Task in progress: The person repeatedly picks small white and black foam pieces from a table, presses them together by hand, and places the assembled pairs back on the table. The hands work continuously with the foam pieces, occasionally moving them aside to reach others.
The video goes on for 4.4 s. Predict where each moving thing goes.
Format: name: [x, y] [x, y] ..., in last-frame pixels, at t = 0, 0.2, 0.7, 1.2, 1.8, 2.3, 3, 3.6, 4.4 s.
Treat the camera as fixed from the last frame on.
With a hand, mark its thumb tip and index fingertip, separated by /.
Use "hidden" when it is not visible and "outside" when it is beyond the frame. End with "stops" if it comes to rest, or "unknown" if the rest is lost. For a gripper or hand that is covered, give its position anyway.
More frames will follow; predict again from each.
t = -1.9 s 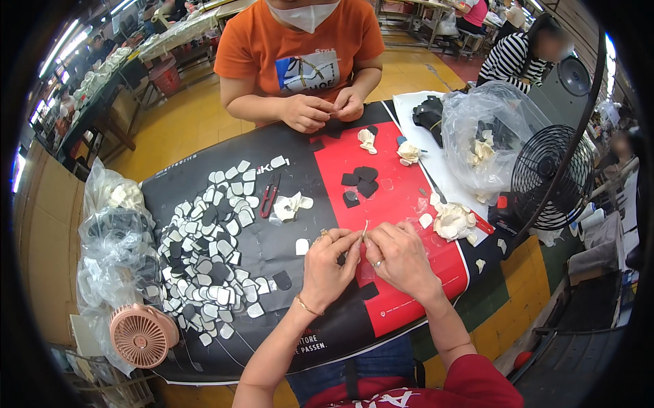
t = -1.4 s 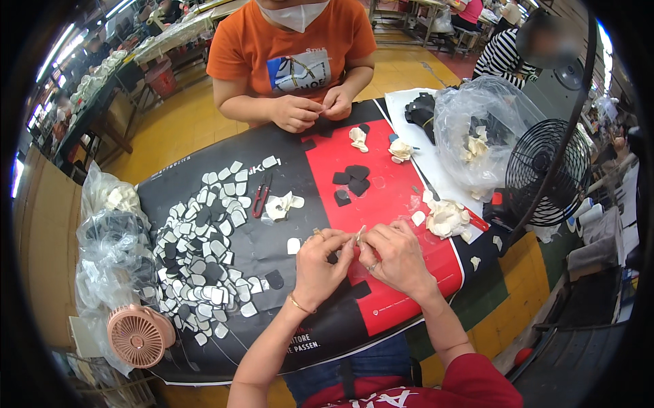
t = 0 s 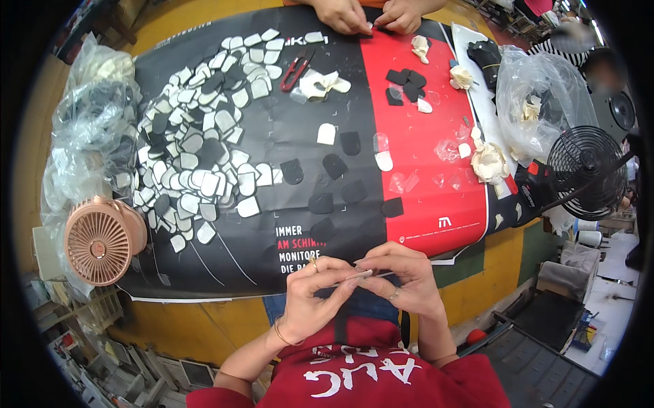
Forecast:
white foam piece: [363, 274] [352, 268] [327, 237] [328, 235] [326, 235] [329, 233] [326, 235] hidden hidden
left hand: [352, 279]/[358, 269] [347, 278]/[344, 265] [317, 262]/[315, 245] [315, 261]/[316, 245] [313, 262]/[317, 245] [313, 260]/[320, 243] [311, 259]/[317, 242] [238, 250]/[217, 222] [296, 244]/[288, 218]
right hand: [362, 282]/[361, 264] [359, 269]/[358, 259] [332, 236]/[335, 229] [331, 233]/[336, 229] [330, 232]/[335, 228] [330, 233]/[344, 228] [333, 227]/[346, 218] [450, 193]/[457, 186] [459, 154]/[472, 115]

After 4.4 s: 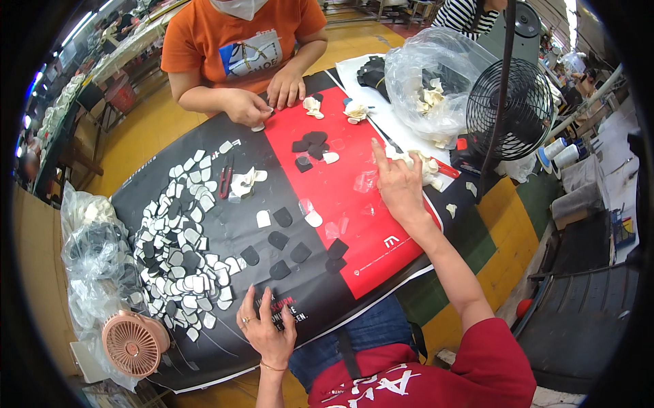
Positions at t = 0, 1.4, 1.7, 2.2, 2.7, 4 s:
white foam piece: hidden [323, 255] [326, 254] [329, 257] [309, 263] [308, 285]
white foam piece: hidden hidden hidden hidden [337, 253] [361, 194]
left hand: [283, 308]/[267, 290] [314, 276]/[311, 263] [316, 277]/[314, 262] [320, 276]/[318, 264] [295, 274]/[293, 267] [314, 313]/[295, 293]
right hand: [387, 175]/[377, 138] [322, 274]/[324, 266] [325, 273]/[326, 264] [329, 271]/[330, 265] [349, 263]/[351, 260] [309, 284]/[310, 278]

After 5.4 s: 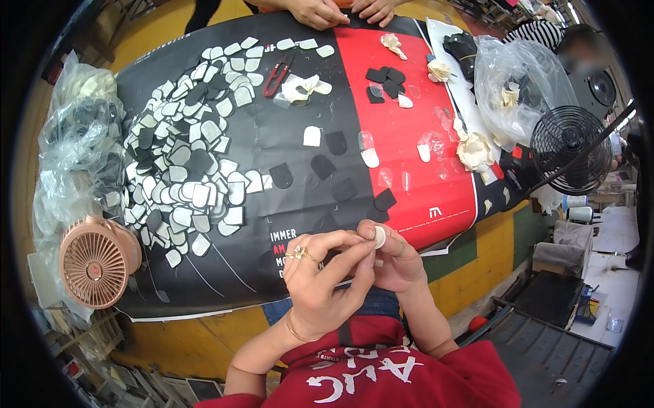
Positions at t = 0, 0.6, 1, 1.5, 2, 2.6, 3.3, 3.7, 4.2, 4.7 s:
white foam piece: [379, 238] [338, 232] [368, 279] [359, 289] [335, 232] [331, 236] [329, 231] stops
black foam piece: [326, 222] [326, 222] [326, 222] [326, 222] [326, 222] [328, 238] [326, 232] [326, 231] [328, 224] [327, 224]
left hand: [363, 255]/[366, 244] [325, 243]/[324, 237] [339, 276]/[354, 273] [331, 284]/[346, 284] [323, 264]/[315, 239] [335, 270]/[320, 241] [333, 268]/[320, 240] [328, 268]/[318, 241] [331, 263]/[323, 238] [329, 262]/[323, 238]
right hand: [386, 234]/[367, 237] [419, 195]/[418, 178] [390, 213]/[381, 204] [361, 280]/[339, 264] [338, 235]/[337, 218] [337, 233]/[339, 227] [332, 226]/[337, 226] [330, 226]/[337, 225] [333, 227]/[339, 202] [334, 224]/[340, 201]

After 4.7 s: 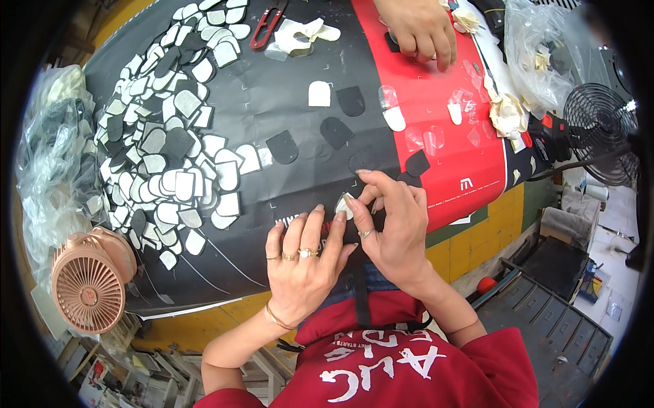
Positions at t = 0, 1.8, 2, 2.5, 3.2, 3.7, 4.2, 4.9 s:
white foam piece: [455, 113] [435, 154] [392, 196] [366, 236] [386, 225] [345, 218] stops
black foam piece: [282, 147] [282, 147] [282, 147] [282, 147] [328, 205] [341, 224] stops
left hand: [346, 243]/[338, 217] [377, 227]/[377, 201] [380, 212]/[381, 200] [342, 237]/[345, 226] [325, 231]/[337, 215] [332, 247]/[332, 230] stops
right hand: [351, 201]/[359, 174] [446, 176]/[459, 131] [396, 222]/[414, 174] [383, 246]/[377, 240] [395, 219]/[393, 211] [346, 210]/[349, 203] stops

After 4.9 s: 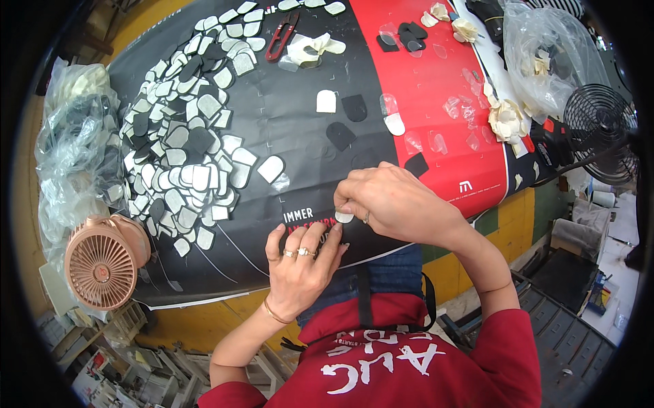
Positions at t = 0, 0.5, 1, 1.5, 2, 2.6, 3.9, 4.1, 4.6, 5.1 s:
white foam piece: [394, 124] [394, 124] [394, 124] [394, 124] [394, 124] [394, 124] [397, 234] [395, 229] [391, 207] [393, 209]
left hand: [334, 246]/[337, 226] [334, 248]/[340, 222] [338, 250]/[341, 222] [337, 250]/[343, 222] [339, 244]/[343, 219] [255, 243]/[228, 216] [376, 233]/[383, 225] [377, 236]/[380, 223] [379, 231]/[391, 213] [383, 231]/[392, 214]
right hand: [353, 207]/[351, 206] [347, 211]/[354, 203] [342, 207]/[358, 201] [343, 209]/[359, 200] [354, 188]/[372, 163] [456, 135]/[464, 129] [414, 232]/[417, 168] [409, 224]/[416, 180] [399, 232]/[400, 218] [403, 231]/[401, 219]

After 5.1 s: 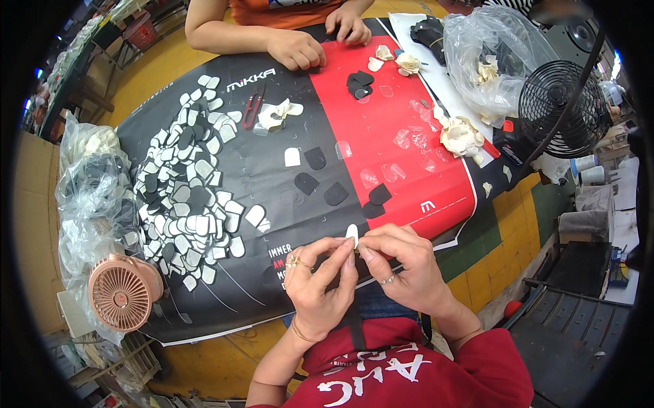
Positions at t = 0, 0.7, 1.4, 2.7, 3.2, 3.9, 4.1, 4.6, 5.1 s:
white foam piece: [352, 235] [411, 174] [362, 221] [374, 248] [377, 251] [373, 253] [369, 254] [375, 250] [360, 290]
left hand: [349, 255]/[351, 239] [327, 239]/[330, 230] [353, 228]/[338, 201] [342, 235]/[331, 232] [364, 250]/[344, 216] [372, 250]/[347, 248] [372, 251]/[348, 257] [349, 257]/[331, 230] [350, 282]/[368, 288]
right hand: [363, 252]/[360, 242] [422, 187]/[421, 184] [376, 233]/[375, 226] [379, 244]/[377, 238] [381, 248]/[378, 244] [375, 252]/[374, 248] [372, 255]/[372, 248] [378, 249]/[376, 242] [368, 280]/[360, 242]

